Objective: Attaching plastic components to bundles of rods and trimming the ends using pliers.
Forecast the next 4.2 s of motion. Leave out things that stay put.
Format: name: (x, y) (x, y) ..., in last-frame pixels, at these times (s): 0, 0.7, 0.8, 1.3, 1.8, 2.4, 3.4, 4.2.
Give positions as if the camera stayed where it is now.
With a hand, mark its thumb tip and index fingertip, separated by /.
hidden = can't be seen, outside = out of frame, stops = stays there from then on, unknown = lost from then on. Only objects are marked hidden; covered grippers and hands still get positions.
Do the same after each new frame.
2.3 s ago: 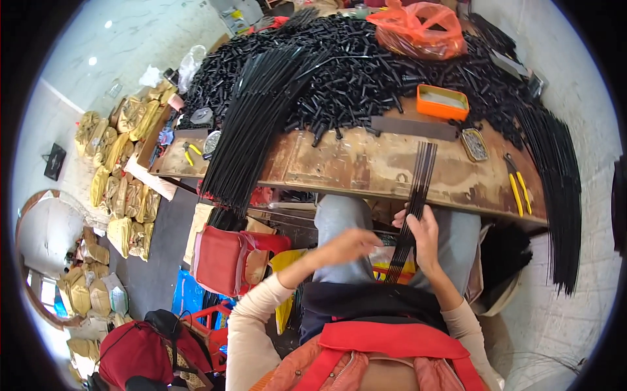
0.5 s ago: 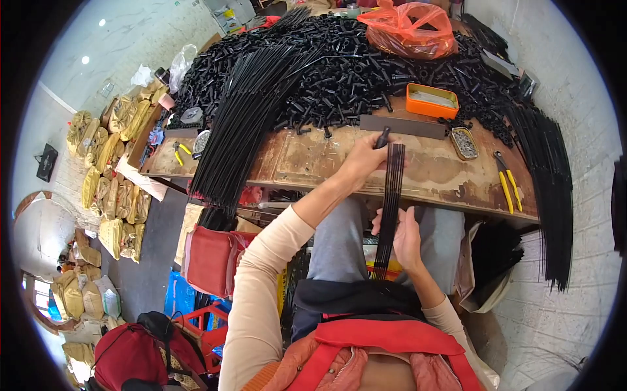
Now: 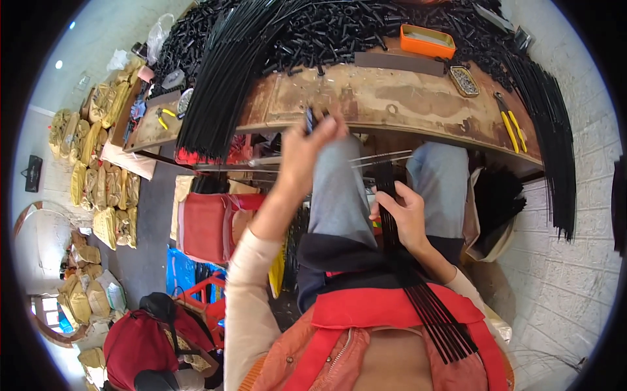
large black plastic sleeve: (310, 121) (325, 135) (326, 143) (335, 155) (340, 153) (335, 155) (335, 166) (341, 171)
small black plastic cap: (326, 114) (337, 124) (341, 132) (353, 145) (356, 148) (355, 149) (363, 150) (366, 153)
left hand: (330, 118)/(334, 115) (340, 128)/(349, 124) (341, 137)/(348, 134) (350, 153)/(353, 149) (354, 155)/(354, 154) (353, 156)/(353, 154) (361, 167)/(365, 153) (361, 166)/(374, 161)

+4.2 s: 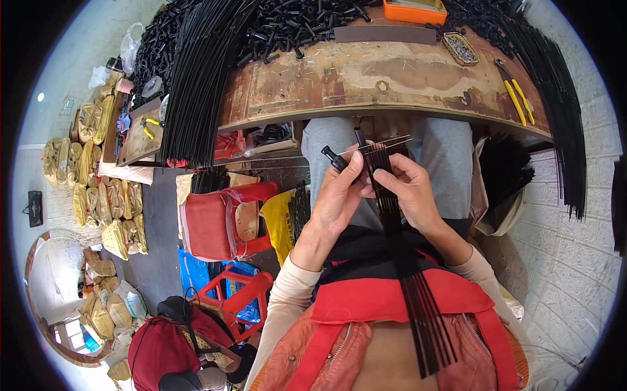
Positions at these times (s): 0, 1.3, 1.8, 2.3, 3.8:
bundle of thin black rods: (400, 249) (398, 232) (397, 234) (401, 242) (395, 234)
large black plastic sleeve: (334, 159) (334, 155) (327, 163) (331, 165) (359, 123)
left hand: (355, 152)/(370, 145) (358, 148)/(374, 144) (351, 154)/(364, 148) (353, 157)/(368, 152) (370, 135)/(387, 119)

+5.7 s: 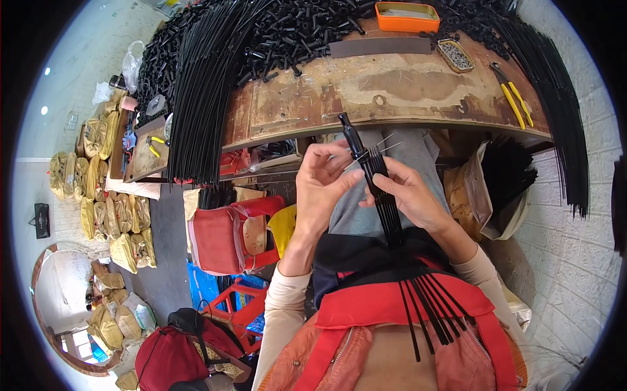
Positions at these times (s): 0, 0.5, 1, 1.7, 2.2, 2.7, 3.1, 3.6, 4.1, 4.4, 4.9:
bundle of thin black rods: (395, 242) (395, 241) (394, 240) (357, 186) (352, 171) (349, 171) (350, 170) (351, 165) (344, 171) (343, 178) (350, 169)
large black plastic sleeve: (353, 137) (352, 135) (355, 133) (326, 121) (325, 110) (319, 114) (319, 115) (323, 104) (334, 105) (335, 109) (344, 104)
left hand: (358, 172)/(342, 146) (356, 161)/(344, 146) (356, 163)/(352, 137) (334, 156)/(329, 136) (331, 142)/(328, 124) (328, 143)/(328, 125) (328, 142)/(329, 127) (329, 130)/(333, 114) (352, 146)/(344, 136) (349, 150)/(345, 140) (357, 140)/(353, 131)
right hand: (378, 175)/(365, 169) (378, 175)/(364, 169) (378, 177)/(363, 171) (360, 168)/(356, 159) (356, 155)/(354, 154) (354, 155)/(345, 157) (352, 155)/(344, 156) (361, 147)/(353, 147) (357, 159)/(355, 153) (361, 160)/(358, 150) (363, 155)/(366, 149)

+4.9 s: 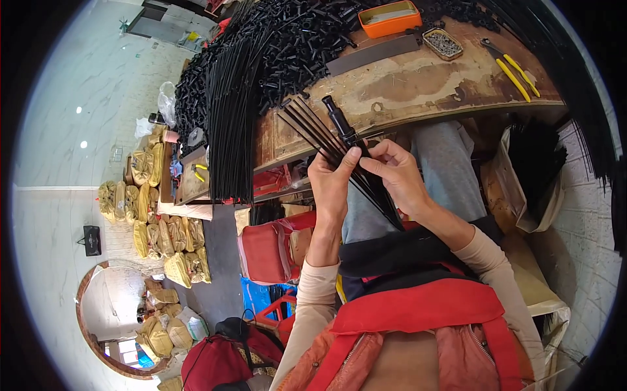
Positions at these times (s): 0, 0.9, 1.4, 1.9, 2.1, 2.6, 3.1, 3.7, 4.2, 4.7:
bundle of thin black rods: (355, 176) (355, 177) (357, 178) (353, 177) (347, 180) (367, 165) (406, 144) (393, 179) (398, 191) (392, 179)
large black plastic sleeve: (339, 119) (333, 130) (337, 133) (336, 133) (333, 137) (350, 133) (413, 128) (394, 138) (412, 162) (401, 144)
yellow-handled pliers: (509, 68) (509, 68) (509, 68) (509, 68) (509, 68) (509, 68) (509, 58) (447, 168) (466, 213) (459, 181)
left hand: (356, 149)/(353, 142) (363, 154)/(357, 147) (370, 157)/(366, 151) (364, 156)/(370, 153) (362, 161)/(366, 157) (380, 152)/(392, 157) (430, 152)/(429, 143) (415, 169)/(421, 147) (425, 200)/(432, 168) (422, 183)/(432, 160)
right hand: (365, 162)/(368, 156) (363, 171)/(366, 165) (374, 165)/(372, 161) (369, 167)/(363, 166) (368, 169)/(352, 167) (395, 180)/(385, 167) (510, 69)/(512, 58) (465, 176)/(437, 145) (464, 240)/(461, 212) (471, 209)/(478, 198)

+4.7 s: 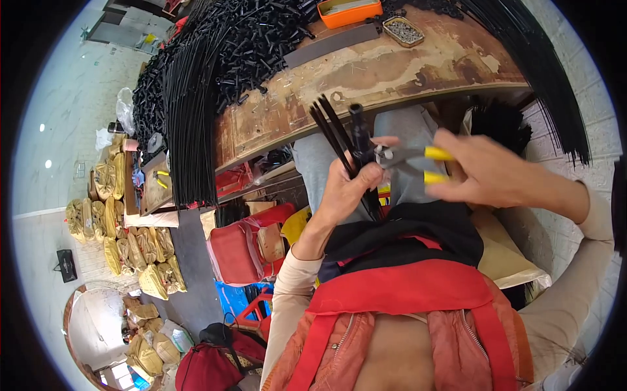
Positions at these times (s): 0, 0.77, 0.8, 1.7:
large black plastic sleeve: (361, 132) (354, 140) (352, 137) (344, 130)
yellow-handled pliers: (423, 164) (419, 176) (417, 175) (411, 157)
left hand: (385, 169)/(393, 145) (373, 172)/(377, 171) (371, 172)/(375, 167) (364, 157)/(366, 159)
right hand: (437, 191)/(443, 179) (425, 183)/(443, 213) (422, 180)/(437, 209) (420, 168)/(404, 146)

